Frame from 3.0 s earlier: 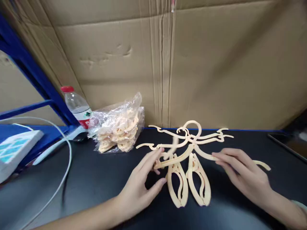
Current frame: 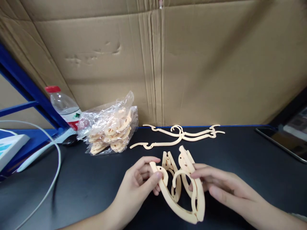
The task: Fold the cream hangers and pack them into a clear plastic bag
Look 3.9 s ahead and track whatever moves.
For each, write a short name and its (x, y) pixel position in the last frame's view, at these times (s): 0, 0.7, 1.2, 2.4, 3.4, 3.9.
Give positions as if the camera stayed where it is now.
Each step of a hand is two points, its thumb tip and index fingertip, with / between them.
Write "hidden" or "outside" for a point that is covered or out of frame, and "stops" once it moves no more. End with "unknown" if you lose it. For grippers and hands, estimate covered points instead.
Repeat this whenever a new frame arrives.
cream folding hanger: (182, 192) (183, 197) (194, 191) (208, 171) (200, 169) (200, 169)
cream folding hanger: (180, 139) (180, 139) (180, 139) (180, 139) (180, 139) (184, 133)
left hand: (164, 172)/(161, 164) (174, 184)/(171, 186) (172, 181)/(172, 171) (166, 212)/(181, 193) (150, 166)/(157, 157) (148, 165)/(153, 159)
right hand: (207, 188)/(191, 178) outside/(186, 198) (212, 226)/(188, 178) (217, 193)/(196, 168) (210, 143)/(204, 137) (213, 140)/(212, 142)

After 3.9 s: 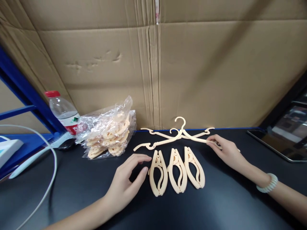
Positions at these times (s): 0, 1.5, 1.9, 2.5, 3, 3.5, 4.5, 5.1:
cream folding hanger: (180, 135) (172, 153) (171, 151) (177, 182) (179, 202) (182, 202) (198, 224) (217, 168)
left hand: (146, 167)/(151, 161) (149, 168)/(151, 161) (149, 168)/(150, 160) (153, 169)/(149, 164) (169, 190)/(166, 187) (172, 196)/(172, 193) (186, 214)/(186, 198) (170, 205)/(182, 201)
right hand: (207, 142)/(207, 144) (218, 154)/(205, 150) (211, 157)/(203, 153) (213, 152)/(218, 157) (207, 223)/(184, 198) (207, 221)/(185, 196) (187, 203)/(200, 204) (206, 149)/(201, 145)

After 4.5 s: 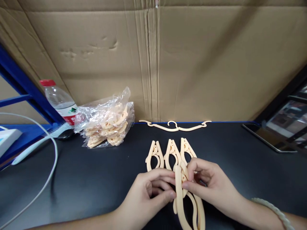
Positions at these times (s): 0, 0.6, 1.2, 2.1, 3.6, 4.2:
cream folding hanger: (188, 198) (209, 155) (208, 159) stops
cream folding hanger: (177, 129) (177, 129) (177, 129) (182, 125) (173, 138) (175, 141)
left hand: (178, 193)/(179, 180) (165, 187)/(175, 183) (164, 185)/(174, 185) (156, 174)/(163, 175) (147, 152)/(150, 145) (144, 152)/(148, 147)
right hand: (179, 184)/(191, 185) (201, 139)/(196, 136) (206, 132)/(199, 128) (204, 129)/(203, 132) (212, 141)/(197, 134) (217, 138)/(201, 131)

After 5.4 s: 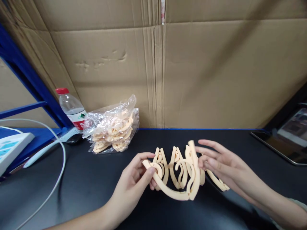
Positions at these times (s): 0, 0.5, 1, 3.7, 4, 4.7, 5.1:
cream folding hanger: (180, 179) (173, 182) (153, 177) (150, 145) stops
clear plastic bag: (112, 115) (112, 115) (112, 115) (112, 115) (116, 117) (150, 127) (175, 165)
left hand: (158, 166)/(156, 158) (163, 172)/(161, 168) (150, 153)/(147, 165) (135, 166)/(143, 161) (126, 129)/(115, 112) (151, 166)/(163, 171) (157, 197)/(163, 206)
right hand: (207, 158)/(199, 143) (201, 218)/(180, 186) (202, 200)/(184, 179) (260, 138)/(271, 134) (242, 129)/(239, 130) (213, 141)/(208, 141) (216, 139)/(210, 137)

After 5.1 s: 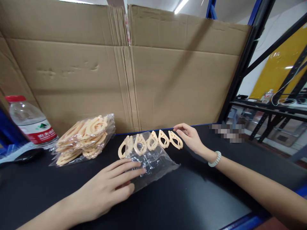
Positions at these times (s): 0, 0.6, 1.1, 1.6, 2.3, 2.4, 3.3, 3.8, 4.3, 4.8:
cream folding hanger: (176, 140) (176, 140) (176, 140) (176, 140) (176, 140) (176, 140) (176, 140) (176, 140) (176, 141) (185, 150)
clear plastic bag: (151, 163) (152, 173) (151, 178) (150, 186) (146, 187) (147, 189) (149, 187) (149, 191) (153, 185) (151, 186)
left hand: (126, 185)/(133, 194) (125, 187)/(132, 198) (143, 197)/(149, 160) (141, 222)/(149, 169) (131, 166)/(125, 163) (132, 165)/(126, 157) (143, 200)/(147, 166) outside/(145, 171) (138, 228)/(154, 204) (131, 226)/(153, 224)
right hand: (177, 130)/(174, 130) (162, 166)/(157, 152) (157, 196)/(147, 170) (159, 198)/(148, 166) (158, 202)/(146, 164) (157, 203)/(144, 169) (160, 191)/(147, 168) (160, 193)/(147, 169) (181, 137)/(169, 134) (194, 153)/(187, 149)

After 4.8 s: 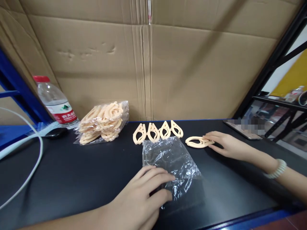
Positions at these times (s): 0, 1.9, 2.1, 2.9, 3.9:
cream folding hanger: (199, 142) hidden (176, 184) (177, 152) (177, 153)
clear plastic bag: (172, 169) (175, 177) (175, 177) (171, 176) (174, 174)
left hand: (153, 201)/(175, 203) (155, 202)/(177, 173) (156, 202)/(178, 172) (154, 204)/(181, 173) (152, 203)/(178, 173)

